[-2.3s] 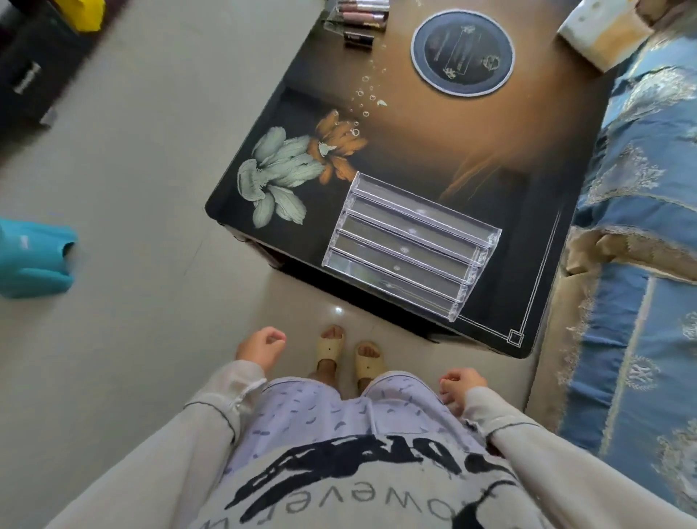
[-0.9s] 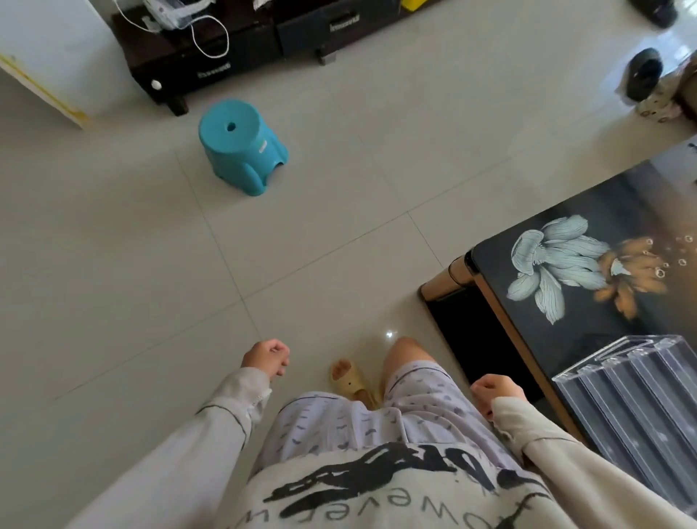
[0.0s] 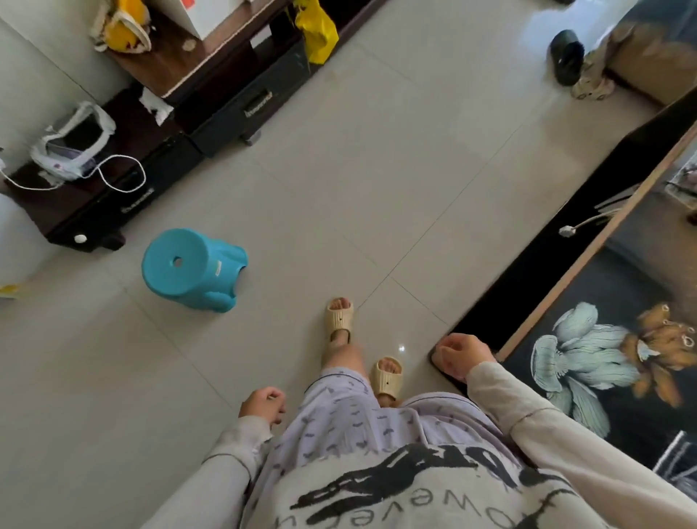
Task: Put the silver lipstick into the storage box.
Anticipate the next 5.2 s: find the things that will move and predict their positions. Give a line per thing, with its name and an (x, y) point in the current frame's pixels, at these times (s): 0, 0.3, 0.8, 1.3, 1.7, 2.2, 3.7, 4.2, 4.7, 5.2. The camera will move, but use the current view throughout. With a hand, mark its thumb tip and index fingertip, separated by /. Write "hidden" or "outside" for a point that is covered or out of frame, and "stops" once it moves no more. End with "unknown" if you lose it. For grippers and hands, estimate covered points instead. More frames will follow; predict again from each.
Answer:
silver lipstick: outside outside outside outside outside outside outside outside outside (692, 72)
silver lipstick: outside outside outside outside outside outside outside outside outside (628, 167)
left hand: (279, 400)/(285, 405) (278, 272)/(284, 271) (347, 169)/(353, 166) (411, 127)/(415, 128) (490, 59)/(502, 53) (598, 31)/(611, 24) outside outside outside outside/(686, 69)
right hand: (444, 350)/(436, 351) (438, 318)/(432, 321) (451, 287)/(445, 291) (553, 176)/(541, 180) (582, 152)/(575, 148) (579, 151)/(571, 149) outside outside outside/(689, 170) (628, 156)/(615, 155)

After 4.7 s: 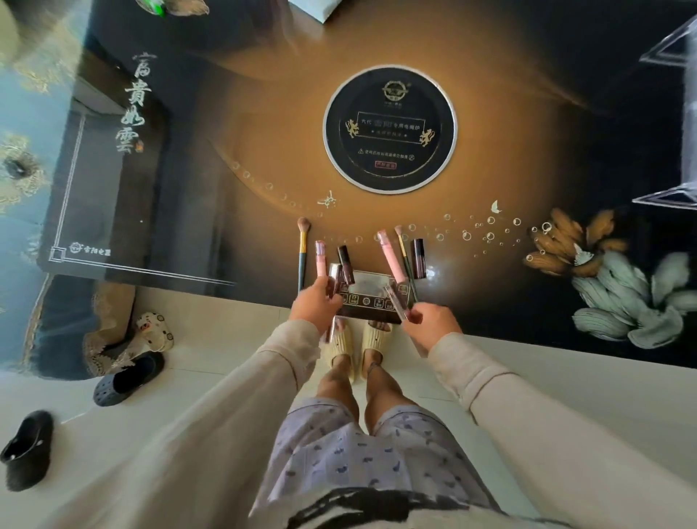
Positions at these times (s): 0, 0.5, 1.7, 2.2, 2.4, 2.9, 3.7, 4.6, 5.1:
silver lipstick: (331, 294) (270, 372) (530, 417) (661, 422) outside outside outside outside outside
silver lipstick: (401, 311) (454, 391) outside outside outside outside outside outside outside
left hand: (338, 293)/(335, 290) (271, 377)/(267, 380) (523, 424)/(514, 417) (666, 424)/(645, 407) outside outside outside outside outside
right hand: (399, 321)/(403, 323) (452, 404)/(452, 413) outside outside outside outside outside outside outside

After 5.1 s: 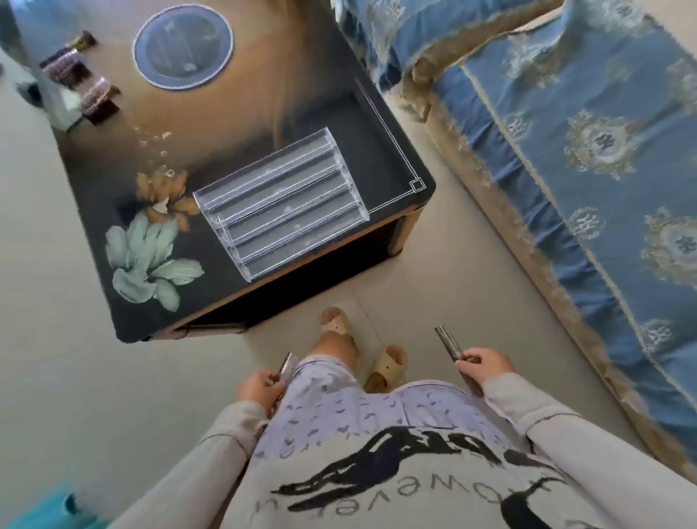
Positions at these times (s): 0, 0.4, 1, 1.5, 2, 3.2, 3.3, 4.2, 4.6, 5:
silver lipstick: (285, 371) (279, 330) (263, 285) (210, 148) (225, 160) (231, 164) stops
silver lipstick: (454, 352) (428, 298) (386, 240) (294, 111) (279, 124) (280, 136) stops
left hand: (281, 385)/(279, 387) (273, 338)/(273, 341) (257, 290)/(259, 291) (216, 154)/(204, 140) (225, 161)/(222, 157) (231, 163)/(230, 157) (230, 164)/(227, 153) (218, 203)/(211, 192) (260, 321)/(266, 323) (250, 340)/(255, 337)
right hand: (456, 362)/(456, 360) (436, 317)/(434, 319) (394, 250)/(394, 250) (296, 128)/(289, 122) (277, 134)/(273, 130) (275, 145)/(277, 143) (276, 145)/(277, 142) (302, 146)/(293, 134) (380, 245)/(378, 249) (374, 236)/(375, 239)

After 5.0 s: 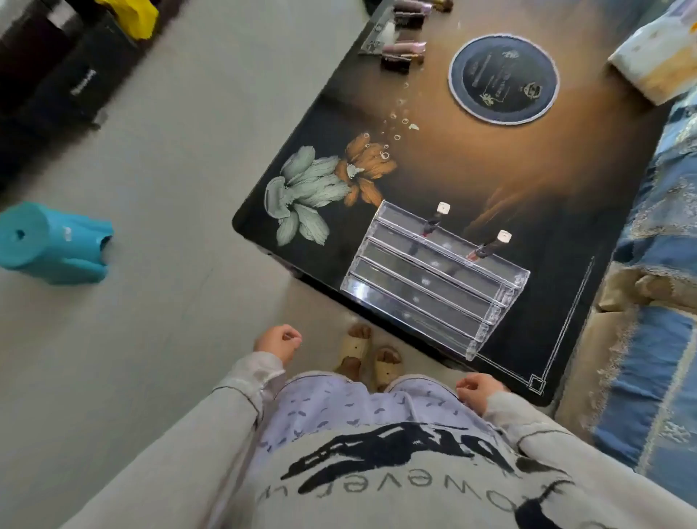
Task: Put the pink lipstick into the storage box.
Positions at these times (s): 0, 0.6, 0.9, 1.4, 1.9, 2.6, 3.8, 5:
left hand: (295, 342)/(299, 341) (287, 521)/(293, 517) (235, 515)/(244, 512) (83, 438)/(79, 436) (68, 345)/(67, 343) (32, 148)/(29, 144) outside outside
right hand: (458, 390)/(454, 388) (358, 363)/(356, 371) (311, 361)/(312, 365) (260, 343)/(261, 345) (192, 244)/(189, 251) (169, 177)/(172, 182) (236, 36)/(237, 45) (325, 22)/(325, 4)

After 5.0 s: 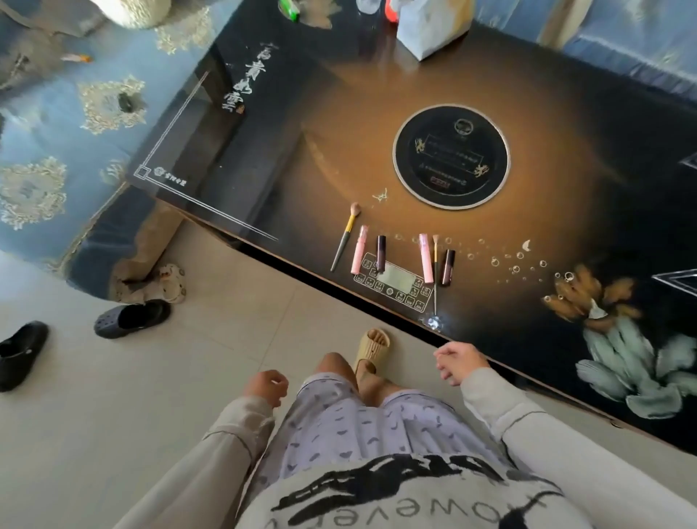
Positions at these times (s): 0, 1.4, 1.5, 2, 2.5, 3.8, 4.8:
pink lipstick: (359, 250) (359, 242) (354, 252) (295, 334) (311, 312) (505, 468) outside
pink lipstick: (426, 259) (423, 264) (427, 276) (447, 369) (431, 453) outside outside
left hand: (274, 387)/(283, 389) (357, 248)/(351, 250) (355, 256)/(349, 258) (298, 333)/(295, 328) (317, 310)/(309, 308) (503, 476)/(499, 457) outside
right hand: (441, 360)/(435, 361) (421, 256)/(425, 265) (421, 268)/(427, 278) (437, 359)/(439, 365) (427, 449)/(424, 458) outside outside

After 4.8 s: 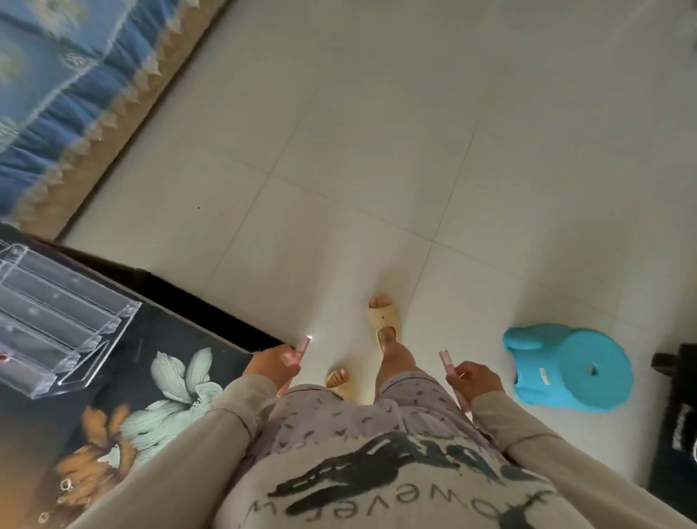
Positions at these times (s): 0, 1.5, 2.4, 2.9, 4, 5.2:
pink lipstick: (294, 363) (183, 244) (176, 226) (110, 260) outside outside
pink lipstick: (453, 376) (271, 134) (117, 124) (45, 162) outside outside
left hand: (291, 358)/(293, 347) (176, 236)/(184, 246) (169, 230)/(176, 218) (103, 261)/(113, 255) outside outside
right hand: (447, 365)/(452, 379) (268, 135)/(278, 137) (112, 129)/(123, 128) (45, 172)/(43, 151) outside outside

